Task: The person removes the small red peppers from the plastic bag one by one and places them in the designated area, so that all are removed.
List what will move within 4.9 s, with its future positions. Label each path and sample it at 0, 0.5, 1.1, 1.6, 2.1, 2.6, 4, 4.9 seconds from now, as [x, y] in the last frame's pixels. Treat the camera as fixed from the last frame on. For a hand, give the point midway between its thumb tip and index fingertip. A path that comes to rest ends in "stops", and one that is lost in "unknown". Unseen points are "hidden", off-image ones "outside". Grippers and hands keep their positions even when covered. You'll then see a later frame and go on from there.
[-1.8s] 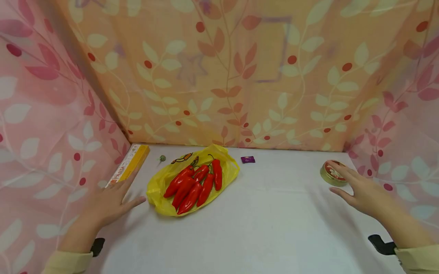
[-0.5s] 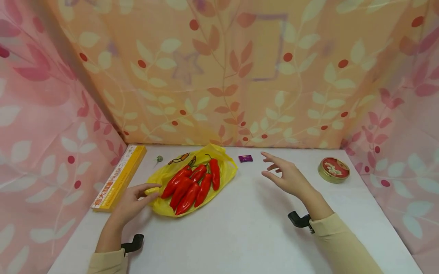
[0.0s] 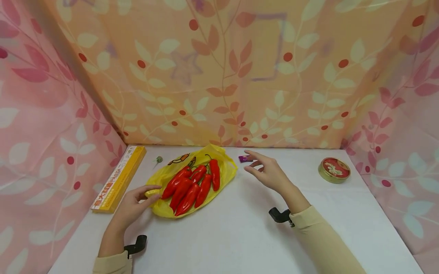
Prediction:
red chili pepper: [215, 174] [215, 174] [215, 174] [216, 176] [217, 174] [227, 176] [287, 188] [324, 203]
right hand: [244, 161] [229, 162] [211, 162] [208, 164] [210, 165] [219, 166] [285, 174] [322, 190]

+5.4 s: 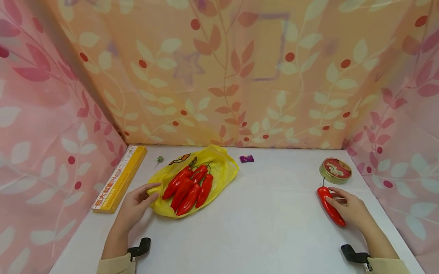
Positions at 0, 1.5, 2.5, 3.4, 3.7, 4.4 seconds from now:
red chili pepper: [205, 191] [205, 191] [205, 191] [204, 192] [204, 192] [212, 185]
right hand: [329, 195] [280, 178] [234, 177] [202, 175] [199, 179] [207, 172]

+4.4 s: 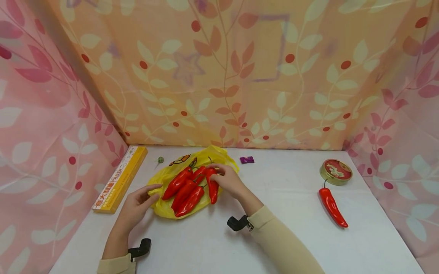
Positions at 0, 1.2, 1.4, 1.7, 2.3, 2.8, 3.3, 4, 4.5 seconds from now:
red chili pepper: [212, 186] [246, 184] [256, 186] [271, 186] [302, 197] [316, 206] [318, 209] stops
right hand: [207, 173] [242, 172] [251, 174] [268, 172] [299, 182] [312, 194] [315, 198] [318, 198] [311, 191]

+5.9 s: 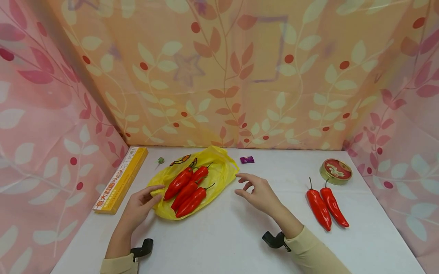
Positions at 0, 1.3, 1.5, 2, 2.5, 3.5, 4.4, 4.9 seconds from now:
red chili pepper: [192, 202] [192, 202] [191, 202] [194, 201] [212, 193] [247, 193] [282, 199] [300, 206]
right hand: [233, 185] [198, 191] [197, 192] [200, 188] [214, 176] [241, 178] [277, 185] [294, 194]

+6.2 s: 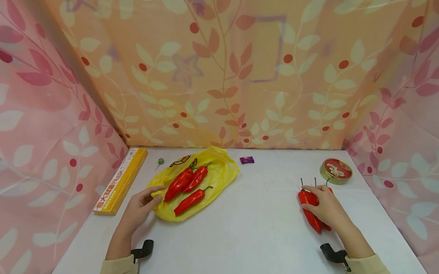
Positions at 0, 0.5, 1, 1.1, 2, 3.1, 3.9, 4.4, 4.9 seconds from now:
red chili pepper: [190, 201] [190, 201] [190, 201] [190, 201] [190, 201] [190, 201] [198, 189] [218, 185] [236, 190]
right hand: [303, 198] [291, 186] [263, 179] [257, 178] [212, 179] [193, 192] [203, 181] [221, 172] [237, 175]

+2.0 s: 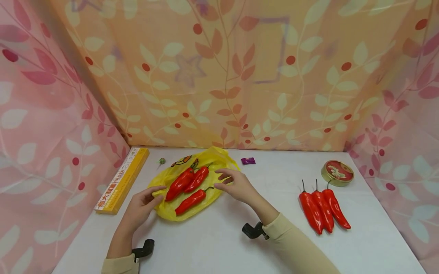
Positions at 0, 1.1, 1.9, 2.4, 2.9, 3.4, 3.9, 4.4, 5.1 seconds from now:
red chili pepper: [191, 202] [191, 201] [199, 189] [219, 186] [237, 191] [252, 200] [273, 209] [280, 209] [297, 209]
right hand: [213, 180] [194, 192] [204, 181] [223, 173] [238, 175] [247, 184] [259, 192] [273, 193] [289, 196]

